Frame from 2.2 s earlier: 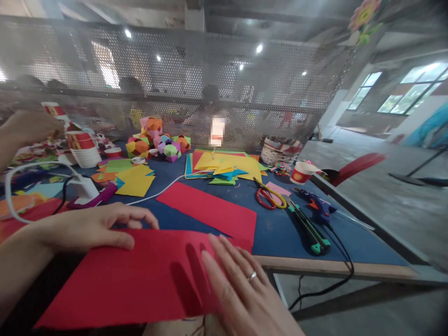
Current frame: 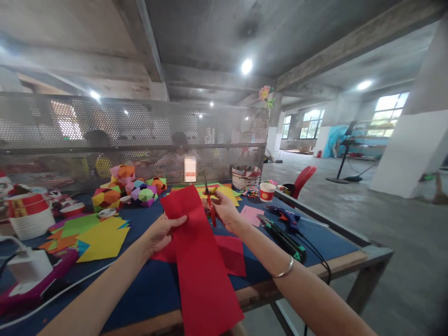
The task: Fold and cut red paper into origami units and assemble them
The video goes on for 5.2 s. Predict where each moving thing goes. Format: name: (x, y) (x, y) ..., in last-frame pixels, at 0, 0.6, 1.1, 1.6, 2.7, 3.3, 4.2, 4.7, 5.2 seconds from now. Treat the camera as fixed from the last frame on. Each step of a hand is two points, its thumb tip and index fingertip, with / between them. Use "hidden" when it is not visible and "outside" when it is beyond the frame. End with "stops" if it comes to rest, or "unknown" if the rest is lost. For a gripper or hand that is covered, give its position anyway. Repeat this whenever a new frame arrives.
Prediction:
long red paper strip: (198, 257) (198, 272) (186, 267) (199, 262) (191, 252) (194, 250) stops
red and yellow handled scissors: (209, 202) (211, 208) (210, 213) (212, 210) (215, 213) (212, 220) stops
left hand: (192, 219)/(190, 211) (194, 223)/(193, 211) (183, 209)/(184, 209) (196, 222)/(193, 209) (184, 210)/(180, 203) (186, 211)/(182, 200) (187, 212)/(182, 202) (187, 211)/(182, 198) (187, 212)/(182, 197)
right hand: (201, 196)/(200, 194) (198, 202)/(197, 200) (197, 207)/(196, 203) (201, 202)/(202, 198) (196, 208)/(193, 208) (194, 216)/(192, 216) stops

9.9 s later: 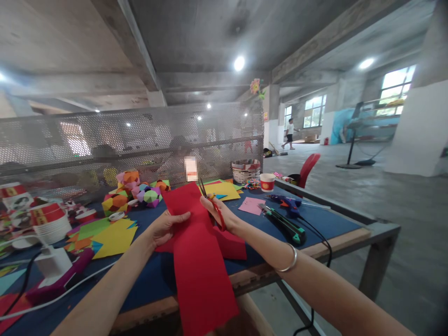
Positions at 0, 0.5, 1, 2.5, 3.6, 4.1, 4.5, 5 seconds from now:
long red paper strip: (197, 254) (199, 258) (200, 257) (198, 255) (183, 197) (194, 235) (191, 240) (196, 240)
red and yellow handled scissors: (211, 205) (212, 206) (213, 206) (223, 194) (252, 206) stops
left hand: (193, 214)/(192, 206) (195, 214)/(196, 205) (195, 215)/(195, 208) (194, 213)/(194, 207) (151, 190)/(153, 187) (175, 234)/(181, 223) (205, 267)/(214, 256) (204, 269)/(214, 263)
right hand: (197, 202)/(196, 204) (198, 204)/(198, 205) (198, 203)/(197, 202) (213, 194)/(215, 190) (212, 202)/(212, 203) (217, 261)/(211, 265) (232, 261)/(216, 256) (238, 258)/(232, 257)

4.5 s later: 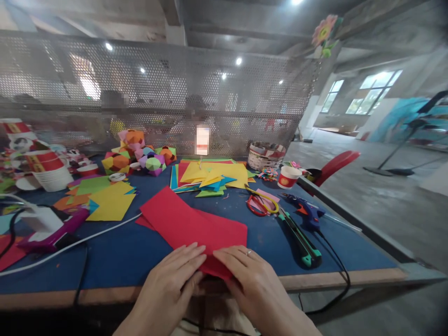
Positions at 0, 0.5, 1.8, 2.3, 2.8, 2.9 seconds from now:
left hand: (196, 267)/(209, 255) (194, 271)/(206, 266) unknown
right hand: (227, 266)/(210, 256) (235, 265)/(229, 263) (225, 242)/(231, 254) stops

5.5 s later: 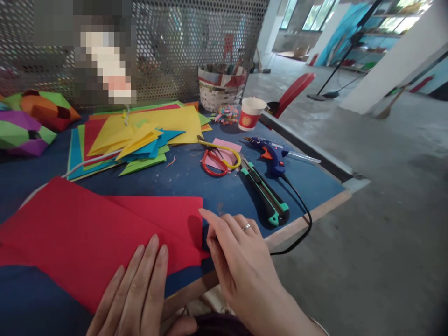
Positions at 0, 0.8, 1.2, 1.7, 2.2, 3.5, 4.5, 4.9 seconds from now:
long red paper strip: (98, 243) (82, 256) (82, 253) (89, 249) (87, 250) (90, 244) (77, 259) (93, 251)
left hand: (189, 318)/(164, 255) (196, 323)/(163, 263) (195, 327)/(161, 268) (197, 321)/(181, 266) (192, 320)/(183, 266) (173, 294)/(182, 257) outside/(134, 318) outside/(111, 313)
right hand: (212, 237)/(198, 214) (192, 252)/(203, 258) (193, 252)/(204, 260) (197, 248)/(205, 260) (208, 245)/(207, 250) outside/(126, 263) (142, 325)/(134, 265) (168, 310)/(156, 260)

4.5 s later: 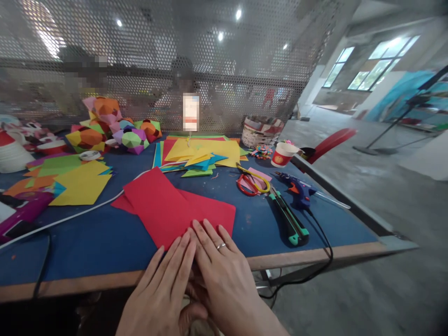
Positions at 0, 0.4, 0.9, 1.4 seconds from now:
long red paper strip: (167, 212) (169, 213) (170, 213) (179, 227)
left hand: (210, 312)/(198, 248) (187, 303)/(178, 250) (178, 301)/(172, 251) (169, 279)/(167, 252)
right hand: (184, 274)/(188, 232) (200, 275)/(201, 234) (232, 270)/(226, 241) (234, 280)/(221, 272)

